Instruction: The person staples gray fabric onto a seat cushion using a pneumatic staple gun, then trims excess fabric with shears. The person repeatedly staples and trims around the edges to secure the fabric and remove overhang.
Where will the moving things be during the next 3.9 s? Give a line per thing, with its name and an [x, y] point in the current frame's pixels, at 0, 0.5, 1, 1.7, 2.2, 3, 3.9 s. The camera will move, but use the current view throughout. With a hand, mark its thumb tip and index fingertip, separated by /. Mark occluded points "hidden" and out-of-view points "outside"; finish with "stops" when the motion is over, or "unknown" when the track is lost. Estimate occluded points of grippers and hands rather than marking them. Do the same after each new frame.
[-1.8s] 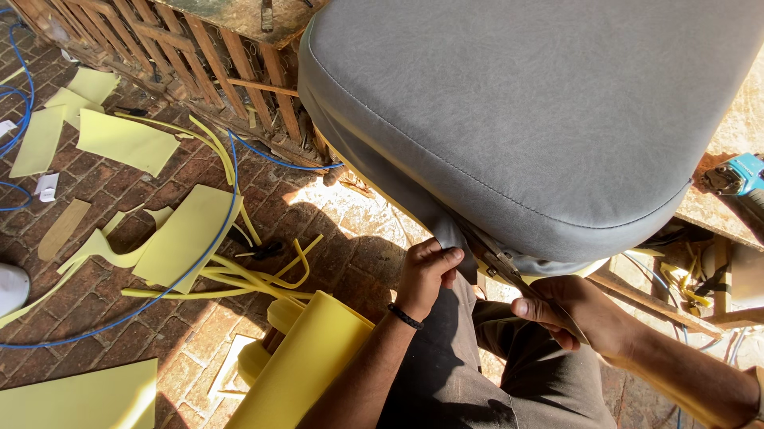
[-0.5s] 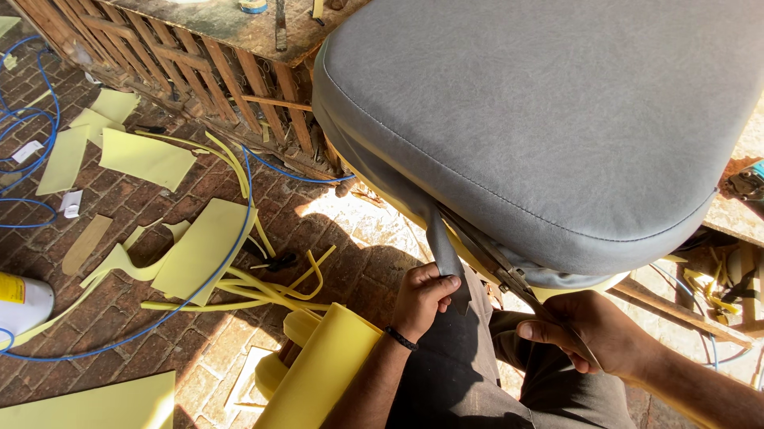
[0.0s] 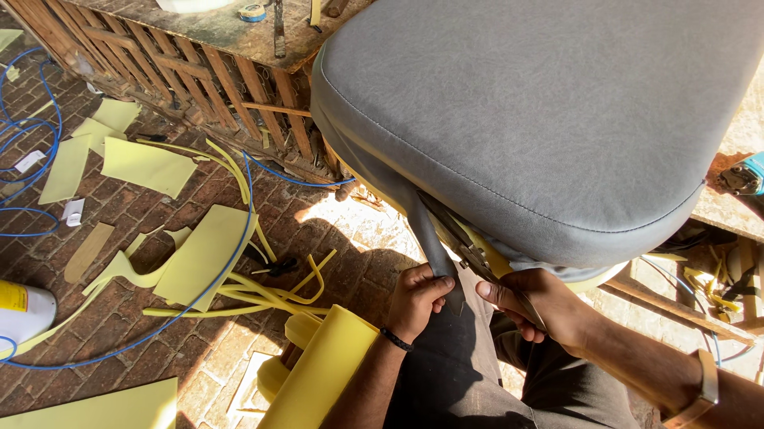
large metal shears: [476, 261] [474, 255] [463, 250] [580, 354] [622, 345] [662, 245] [633, 232]
gray upholstered seat cushion: [540, 119] [540, 119] [540, 119] [506, 136] [484, 139] [471, 131] [471, 131]
left hand: [449, 279]/[452, 287] [438, 280]/[443, 288] [434, 284]/[438, 291] [538, 310]/[538, 281] [469, 299]/[464, 295] [512, 276]/[515, 265] [530, 255]/[541, 262]
right hand: [486, 290]/[511, 320] [483, 292]/[511, 317] [464, 281]/[486, 304] [577, 412]/[588, 419] [616, 399]/[625, 404] [680, 293]/[686, 271] [702, 262]/[698, 244]

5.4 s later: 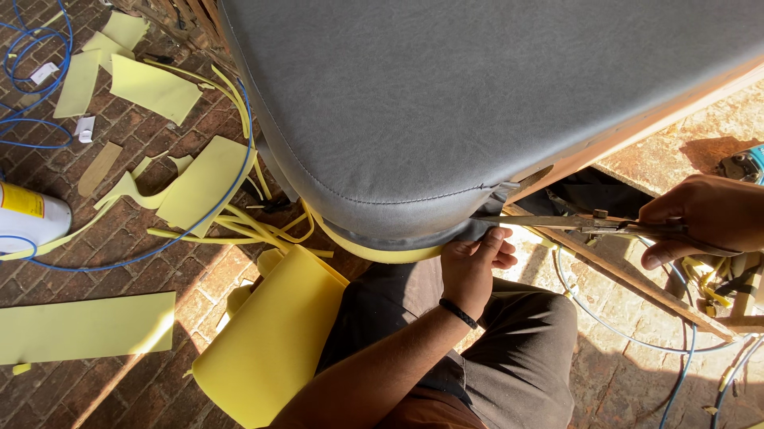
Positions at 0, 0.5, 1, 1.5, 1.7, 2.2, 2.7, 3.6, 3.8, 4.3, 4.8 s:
large metal shears: [599, 224] [609, 229] [591, 224] [602, 225] [578, 220] [518, 224] [467, 263] [446, 286] [456, 285] [483, 290] [482, 292]
gray fabric strip: [460, 234] [460, 239] [457, 237] [455, 238] [454, 237] [431, 249] [425, 257] [375, 246] [379, 241] [386, 240] [387, 249]
left hand: [498, 230]/[508, 237] [496, 234]/[507, 240] [496, 234]/[505, 239] [496, 241]/[505, 246] [495, 242]/[503, 248] [500, 288]/[498, 286] [494, 311]/[492, 305] [355, 252]/[366, 250] [365, 226]/[369, 232] [370, 229]/[371, 246] [373, 234]/[374, 250]
right hand: [651, 266]/[669, 252] [664, 269]/[685, 254] [643, 259]/[669, 247] [655, 261]/[667, 247] [637, 253]/[655, 241] [557, 253]/[566, 241] [496, 311]/[516, 313] [453, 335]/[481, 355] [464, 334]/[495, 351] [498, 353]/[523, 362] [494, 356]/[517, 362]

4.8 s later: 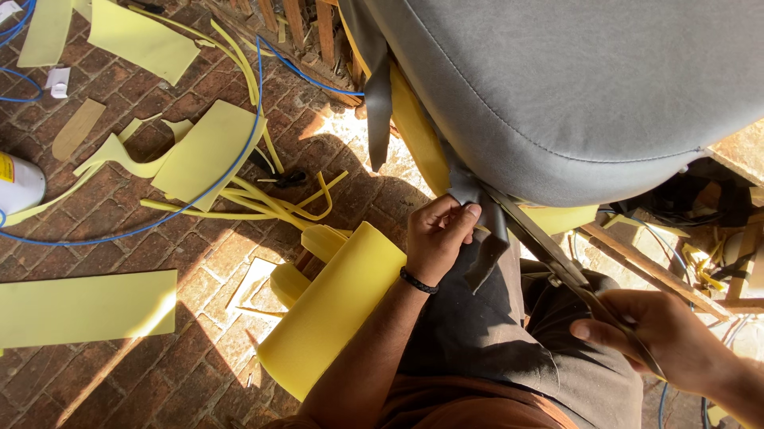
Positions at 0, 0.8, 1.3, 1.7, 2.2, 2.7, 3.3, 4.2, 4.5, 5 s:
large metal shears: [566, 272] [504, 247] [491, 233] [508, 273] [701, 306] outside outside outside stops
gray upholstered seat cushion: [573, 74] [573, 74] [573, 74] [573, 74] [655, 1] outside outside [743, 33] [752, 32] outside
gray fabric strip: [486, 224] [462, 211] [439, 217] [360, 155] hidden hidden hidden hidden hidden hidden
left hand: [473, 207]/[468, 225] [462, 215]/[450, 238] [437, 222]/[420, 243] [392, 181]/[383, 169] [434, 168]/[457, 145] [542, 171]/[542, 163] [599, 259]/[580, 243] outside outside [723, 152]/[708, 85]
right hand: [585, 335]/[606, 341] [506, 292]/[524, 314] [483, 282]/[511, 306] [496, 325]/[516, 331] [629, 350]/[631, 356] [753, 358]/[739, 362] outside outside outside outside

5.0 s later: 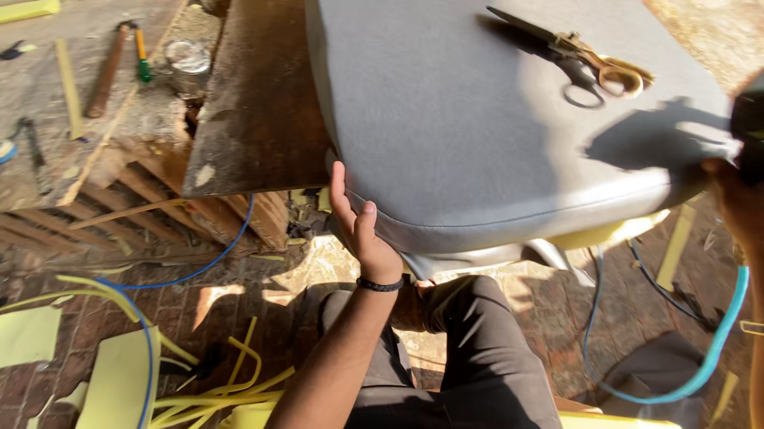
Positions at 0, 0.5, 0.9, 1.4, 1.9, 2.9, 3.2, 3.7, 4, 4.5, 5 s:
blue pneumatic staple gun: [750, 125] [515, 128] [519, 130] [519, 130] [519, 130] [439, 292] [430, 289] [436, 297] [496, 311] [495, 303] [442, 286]
gray upholstered seat cushion: [501, 95] [508, 122] stops
left hand: [361, 206]/[334, 163] [389, 250]/[390, 237] [354, 255]/[351, 265] [384, 220]/[392, 229] [382, 237]/[383, 241] [381, 229]/[387, 229] [382, 229]/[387, 230] [369, 234]/[383, 233] [438, 244]/[441, 238] [428, 240]/[433, 239] [410, 258]/[419, 260]
right hand: [676, 162]/[744, 129] [492, 169]/[493, 114] [418, 275]/[417, 252] [438, 242]/[432, 230] [427, 257]/[405, 247] [459, 324]/[445, 265] [445, 321]/[445, 270] [452, 332]/[445, 269] [479, 334]/[491, 296] [476, 334]/[485, 322] [460, 316]/[459, 268]

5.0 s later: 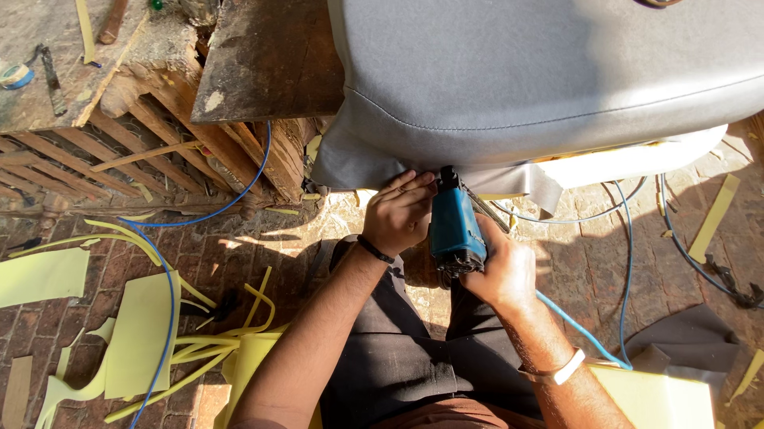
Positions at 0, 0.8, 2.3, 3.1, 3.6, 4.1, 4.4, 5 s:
large metal shears: [657, 2] [657, 2] [657, 2] outside [668, 145] [560, 176] [594, 208] [678, 186]
blue pneumatic staple gun: [457, 229] [523, 235] outside outside stops
left hand: [424, 197]/[433, 200] [459, 213]/[488, 177] [469, 113]/[466, 75] [456, 130]/[460, 100] [490, 213]/[495, 207] [509, 183]/[514, 199] [513, 179]/[521, 190] [534, 178]/[539, 192]
right hand: [475, 262]/[477, 211] [503, 258]/[514, 246] [511, 25]/outside [652, 11]/outside [652, 211]/[662, 207] [535, 227]/[542, 233] [589, 253]/[599, 245] [722, 234]/[737, 218]

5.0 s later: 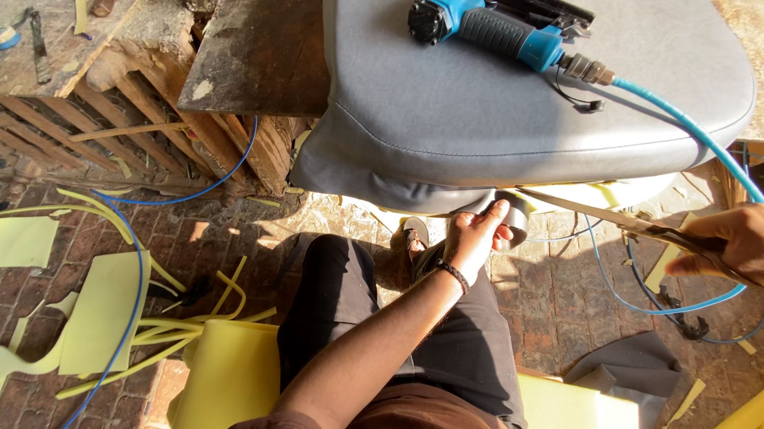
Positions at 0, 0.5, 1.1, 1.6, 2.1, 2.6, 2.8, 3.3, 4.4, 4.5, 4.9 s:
large metal shears: [633, 225] [613, 210] [607, 207] [606, 208] [545, 214] [490, 221] [498, 209] [479, 222] [482, 163] [482, 26] hidden
left hand: [504, 204]/[507, 218] [506, 206]/[509, 222] [508, 214]/[510, 221] [502, 217]/[503, 225] [499, 244]/[498, 248] [485, 272]/[479, 274] [480, 275]/[466, 281] [472, 274]/[444, 285] [327, 241]/[318, 223] [283, 255]/[269, 239] [222, 291]/[215, 297]
right hand: [663, 274]/[678, 260] [646, 253]/[662, 241] [642, 248]/[659, 235] [645, 249]/[662, 238] [577, 253]/[588, 241] [505, 261]/[533, 263] [523, 250]/[548, 252] [492, 263]/[524, 273] [502, 240]/[507, 228] [502, 148]/[503, 143] unknown

